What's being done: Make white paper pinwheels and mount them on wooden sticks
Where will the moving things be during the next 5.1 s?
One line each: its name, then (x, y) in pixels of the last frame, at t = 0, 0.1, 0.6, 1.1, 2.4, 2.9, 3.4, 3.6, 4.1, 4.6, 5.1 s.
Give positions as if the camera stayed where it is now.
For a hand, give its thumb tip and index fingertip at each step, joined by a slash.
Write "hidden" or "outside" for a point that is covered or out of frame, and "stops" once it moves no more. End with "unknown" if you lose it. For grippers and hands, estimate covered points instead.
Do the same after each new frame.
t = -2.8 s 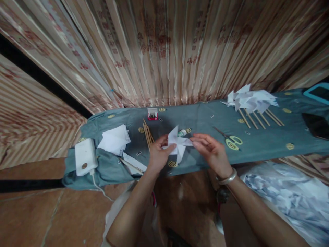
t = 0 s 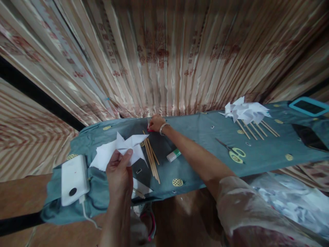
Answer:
white paper pinwheel: (130, 145) (130, 146) (129, 147) (129, 148) (133, 147) (179, 147) (198, 143) (198, 141) (201, 141) (202, 143) (204, 144)
small metal thumbtack: hidden hidden hidden hidden (160, 121) (211, 151) (207, 154) (209, 153) (213, 153) (210, 157) (212, 158)
left hand: (134, 149)/(128, 152) (134, 149)/(128, 153) (133, 150)/(126, 152) (133, 151)/(126, 151) (136, 151)/(129, 150) (182, 151)/(174, 145) (201, 145)/(193, 139) (201, 143)/(194, 138) (203, 144)/(196, 138) (204, 145)/(196, 138) (207, 146)/(198, 139)
right hand: (148, 127)/(149, 122) (148, 126)/(149, 122) (150, 128)/(151, 125) (153, 127)/(152, 126) (161, 122)/(162, 126) (211, 153)/(211, 154) (209, 155)/(209, 152) (210, 154)/(208, 155) (216, 154)/(213, 154) (210, 157)/(210, 158) (214, 158)/(212, 160)

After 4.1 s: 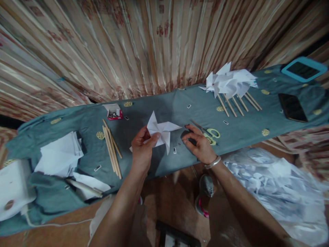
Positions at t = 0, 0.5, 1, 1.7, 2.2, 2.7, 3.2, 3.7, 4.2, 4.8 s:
white paper pinwheel: (160, 131) (164, 132) (165, 133) (176, 143) (177, 144) (178, 144) (178, 145) (178, 146) (180, 147) (182, 150)
small metal thumbtack: (182, 139) (179, 144) (181, 145) (179, 148) (180, 148) (180, 148) (180, 148) (180, 149) (182, 150) (184, 153)
left hand: (161, 134)/(156, 127) (164, 135)/(158, 127) (166, 137)/(160, 128) (177, 144)/(172, 132) (180, 147)/(174, 134) (180, 146)/(174, 134) (181, 147)/(174, 133) (182, 148)/(174, 134) (185, 151)/(177, 135) (187, 154)/(179, 137)
right hand: (185, 140)/(182, 141) (179, 145)/(179, 145) (182, 146)/(180, 148) (182, 150)/(182, 152) (181, 150)/(182, 150) (182, 150)/(182, 151) (182, 150)/(183, 151) (182, 152)/(182, 151) (183, 152)/(183, 151) (185, 156)/(189, 131)

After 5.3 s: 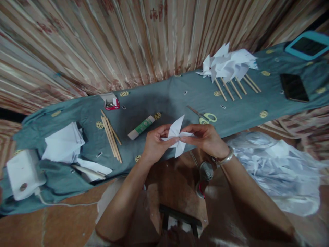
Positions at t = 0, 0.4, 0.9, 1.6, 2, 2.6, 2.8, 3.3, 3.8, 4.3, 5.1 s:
white paper pinwheel: (178, 137) (177, 135) (177, 134) (178, 134) (178, 133) (178, 133) (177, 133) (177, 134) (177, 134) (174, 137) (172, 141)
left hand: (183, 140)/(178, 129) (181, 138)/(176, 127) (182, 136)/(174, 125) (182, 134)/(173, 123) (181, 134)/(173, 122) (180, 136)/(173, 124) (180, 136)/(173, 124) (179, 136)/(172, 124) (180, 137)/(174, 125) (177, 140)/(170, 126) (175, 143)/(168, 130)
right hand: (180, 141)/(181, 138) (180, 139)/(181, 138) (179, 137)/(181, 136) (179, 137)/(181, 134) (179, 137)/(181, 134) (179, 135)/(181, 135) (179, 136)/(182, 135) (178, 138)/(181, 136) (178, 137)/(181, 137) (173, 141)/(174, 138) (171, 144)/(172, 143)

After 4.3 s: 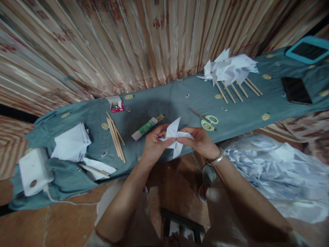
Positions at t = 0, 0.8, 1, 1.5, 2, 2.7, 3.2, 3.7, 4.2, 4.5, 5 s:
white paper pinwheel: (176, 137) (174, 141) (171, 143) (176, 143) (173, 141) (167, 166) (185, 143) (189, 140) (190, 144) stops
wooden stick: hidden hidden hidden hidden (117, 137) (148, 152) (179, 153) (182, 151) (180, 152) stops
left hand: (179, 140)/(172, 127) (177, 143)/(171, 130) (175, 145)/(170, 133) (116, 134)/(116, 131) (117, 134)/(115, 125) (153, 141)/(156, 135) (188, 142)/(185, 149) (191, 143)/(185, 152) (187, 145)/(179, 157) (187, 146)/(177, 159) (186, 146)/(176, 160)
right hand: (176, 141)/(176, 139) (173, 144)/(174, 144) (171, 146)/(172, 146) (177, 143)/(179, 142) (175, 142)/(175, 140) (171, 166)/(173, 167) (197, 145)/(193, 142) (200, 144)/(197, 139) (198, 145)/(194, 141) stops

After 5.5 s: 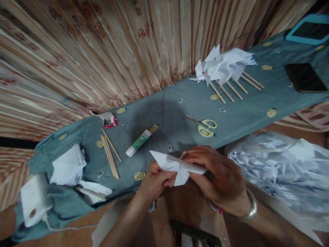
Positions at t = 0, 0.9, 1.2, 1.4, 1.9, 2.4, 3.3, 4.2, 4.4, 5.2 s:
white paper pinwheel: (179, 167) (171, 153) (166, 156) (161, 166) (162, 168) (164, 165) (165, 164) (164, 166) (163, 165) (155, 149)
wooden stick: (171, 176) (162, 185) (159, 194) (161, 208) (164, 203) (170, 201) (173, 197) (175, 196) (175, 196) (164, 187)
left hand: (179, 167)/(172, 181) (174, 164)/(175, 164) (169, 171)/(170, 165) (167, 186)/(166, 176) (167, 181)/(167, 181) (170, 178)/(172, 178) (172, 178)/(176, 177) (172, 177)/(177, 176) (173, 177)/(177, 177) (164, 165)/(167, 164)
right hand: (187, 168)/(184, 164) (173, 154)/(174, 153) (166, 160)/(169, 156) (160, 169)/(165, 163) (164, 168)/(167, 165) (164, 167)/(166, 164) (166, 164)/(169, 162) (167, 163)/(168, 161) (164, 167)/(167, 162) (176, 144)/(176, 148)

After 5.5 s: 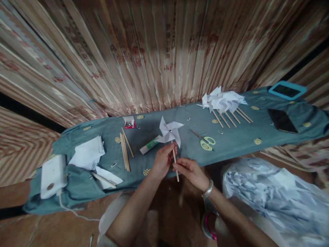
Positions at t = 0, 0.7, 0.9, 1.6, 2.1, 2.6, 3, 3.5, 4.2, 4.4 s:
white paper pinwheel: (170, 132) (183, 130) (189, 132) (192, 132) (190, 132) (193, 136) (193, 134) (188, 130) (186, 132) (186, 132)
wooden stick: (174, 156) (182, 154) (185, 155) (189, 155) (186, 154) (186, 160) (181, 151) (175, 144) (174, 144) (172, 143)
small metal thumbtack: (170, 131) (183, 130) (189, 132) (193, 132) (191, 131) (194, 136) hidden hidden hidden hidden
left hand: (176, 142)/(177, 144) (185, 151)/(184, 149) (188, 154)/(187, 152) (192, 154)/(190, 151) (191, 154)/(188, 151) (192, 157)/(188, 156) (185, 152)/(183, 152) (178, 144)/(178, 145) (176, 141)/(179, 141) (171, 135)/(171, 129)
right hand: (173, 165)/(174, 170) (199, 137)/(192, 140) (197, 137)/(196, 139) (194, 140)/(194, 143) (204, 134)/(203, 137) (199, 135)/(198, 137) (193, 134)/(194, 134) (189, 130)/(190, 131) (188, 132)/(188, 129) (187, 133)/(187, 131)

